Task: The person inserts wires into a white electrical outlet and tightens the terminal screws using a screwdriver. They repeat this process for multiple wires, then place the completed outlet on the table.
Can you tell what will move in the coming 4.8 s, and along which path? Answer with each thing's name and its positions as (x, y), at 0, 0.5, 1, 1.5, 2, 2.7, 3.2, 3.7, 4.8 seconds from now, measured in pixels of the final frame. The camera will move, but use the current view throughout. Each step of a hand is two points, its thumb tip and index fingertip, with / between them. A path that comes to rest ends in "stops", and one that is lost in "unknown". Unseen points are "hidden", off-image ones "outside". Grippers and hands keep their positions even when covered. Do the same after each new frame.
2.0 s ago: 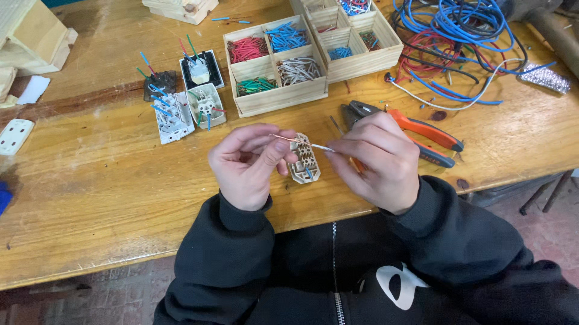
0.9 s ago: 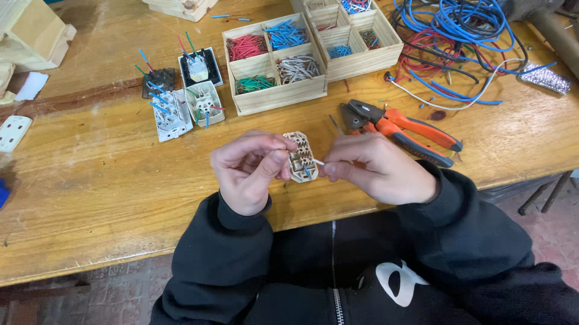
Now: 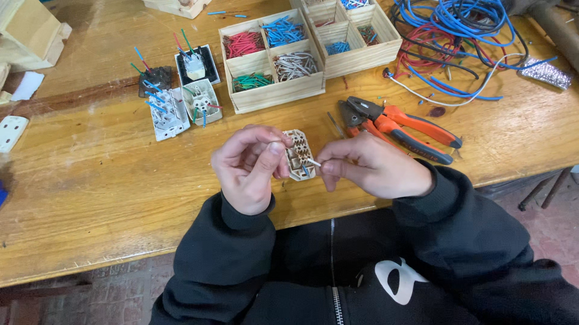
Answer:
white electrical outlet: (299, 155) (299, 155) (299, 155) (306, 162) (305, 135) (309, 140) (310, 138) (307, 134) (304, 130)
short white wire with stripped end: (310, 161) (329, 132) (338, 126) (347, 130) (371, 122) (354, 149) (354, 146) (350, 145) (332, 155)
left hand: (280, 143)/(280, 140) (294, 134)/(287, 111) (337, 186)/(311, 132) (314, 186)/(309, 135) (325, 161)/(294, 102) (324, 163)/(301, 106) (326, 164)/(301, 107) (324, 160)/(296, 102) (324, 157)/(292, 99)
right hand: (322, 167)/(315, 178) (348, 137)/(344, 136) (357, 131)/(351, 129) (360, 132)/(355, 128) (386, 121)/(394, 121) (368, 157)/(369, 154) (366, 160)/(367, 155) (362, 160)/(364, 156) (351, 182)/(337, 177)

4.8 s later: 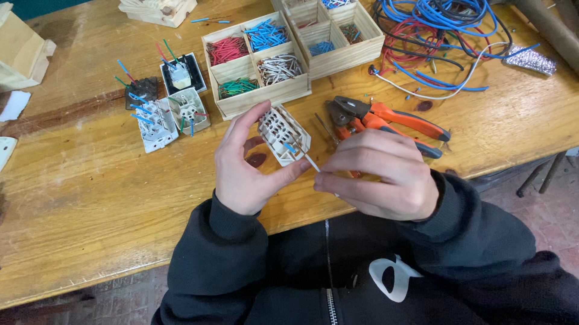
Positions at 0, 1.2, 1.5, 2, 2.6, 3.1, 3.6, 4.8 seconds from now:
white electrical outlet: (284, 135) (280, 130) (281, 129) (278, 126) (275, 126) (269, 124) (308, 141) (311, 145)
short white wire with stripped end: (309, 160) (306, 148) (304, 147) (302, 143) (304, 145) (299, 143) (330, 183) (333, 186)
left hand: (307, 160)/(271, 105) (308, 157)/(266, 102) (313, 156)/(264, 102) (308, 154)/(250, 96) (306, 148)/(253, 108) (297, 141)/(251, 111) (324, 178)/(301, 128) (326, 179)/(307, 136)
right hand: (329, 185)/(316, 181) (320, 167)/(316, 157) (322, 171)/(315, 164) (317, 162)/(312, 156) (310, 156)/(314, 152) (305, 152)/(306, 148) (334, 134)/(326, 113) (327, 133)/(322, 126)

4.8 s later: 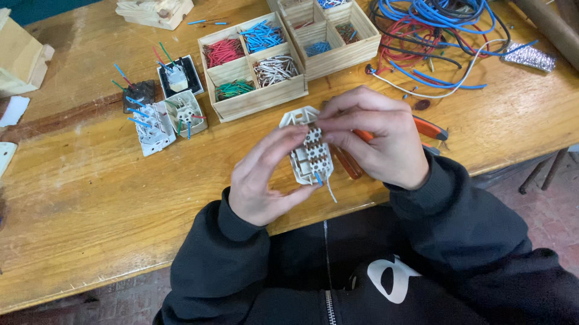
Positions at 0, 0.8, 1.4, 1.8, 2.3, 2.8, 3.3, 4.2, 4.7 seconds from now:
white electrical outlet: (307, 146) (295, 126) (265, 134) (261, 135) (247, 130) stops
short white wire with stripped end: (329, 187) (322, 166) (289, 176) (276, 177) (270, 169) (268, 168) stops
orange-handled screwdriver: (341, 153) (341, 153) (337, 146) (329, 142) (319, 158) (319, 158) (314, 167) stops
left hand: (323, 180)/(302, 137) (306, 173)/(266, 104) (260, 135)/(265, 111) (242, 132)/(261, 109) (230, 127)/(248, 108) (228, 128)/(245, 108) (228, 126)/(245, 105) (233, 128)/(245, 109) (232, 128)/(246, 111)
right hand: (322, 133)/(317, 126) (319, 142)/(310, 124) (339, 166)/(355, 146) (332, 152)/(339, 145) (352, 162)/(348, 151) (349, 163)/(346, 149) (328, 172)/(322, 159) (318, 191)/(321, 185) (325, 181)/(320, 176)

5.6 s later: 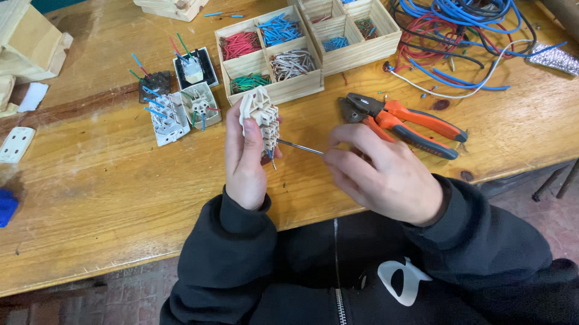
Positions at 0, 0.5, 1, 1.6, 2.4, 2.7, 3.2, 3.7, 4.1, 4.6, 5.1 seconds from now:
orange-handled screwdriver: (326, 154) (324, 157) (325, 156) (325, 155) (326, 157) (325, 157) (331, 157) (343, 150) stops
left hand: (250, 122)/(256, 99) (249, 121)/(255, 99) (251, 122)/(256, 99) (252, 123)/(256, 99) (251, 123)/(255, 98) (254, 124)/(260, 100) (257, 129)/(260, 101) (244, 122)/(256, 99) (246, 120)/(262, 102) (261, 127)/(266, 99) (264, 127)/(264, 100)
right hand: (332, 160)/(328, 154) (333, 159)/(328, 158) (330, 158)/(328, 154) (328, 162)/(329, 157) (321, 167)/(326, 154) (322, 167)/(326, 154) (322, 165)/(326, 150) (329, 160)/(337, 140) stops

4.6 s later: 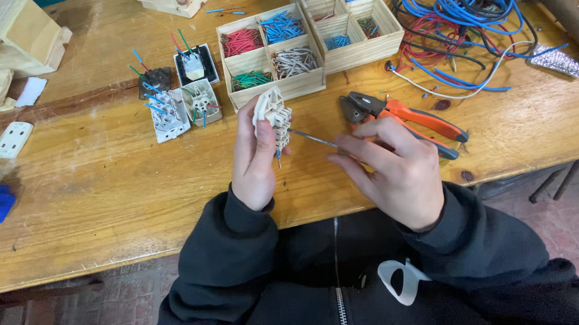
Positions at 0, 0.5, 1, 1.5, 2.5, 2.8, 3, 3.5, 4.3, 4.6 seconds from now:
right hand: (332, 153)/(337, 141) (330, 154)/(340, 142) (326, 157)/(335, 141) (328, 157)/(340, 137) (328, 156)/(346, 144) (328, 155)/(346, 143) (328, 153)/(340, 137) (329, 154)/(341, 140) (325, 161)/(330, 147) (328, 163)/(330, 150)

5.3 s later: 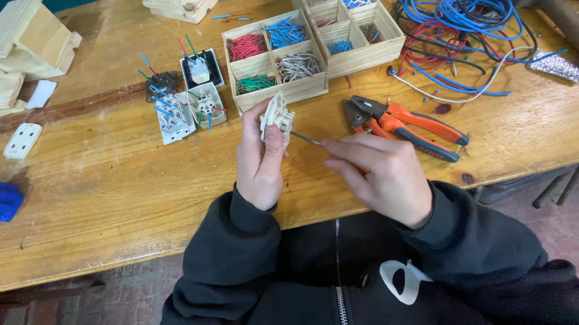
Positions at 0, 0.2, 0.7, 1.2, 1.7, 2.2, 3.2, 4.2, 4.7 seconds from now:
orange-handled screwdriver: (337, 152) (323, 148) (329, 151) (350, 151) (351, 147) (351, 148) (354, 145) stops
right hand: (326, 163)/(323, 146) (324, 164)/(320, 145) (326, 160)/(316, 144) (332, 159)/(331, 142) (337, 152)/(330, 137) (335, 151)/(330, 137) (333, 156)/(347, 137) stops

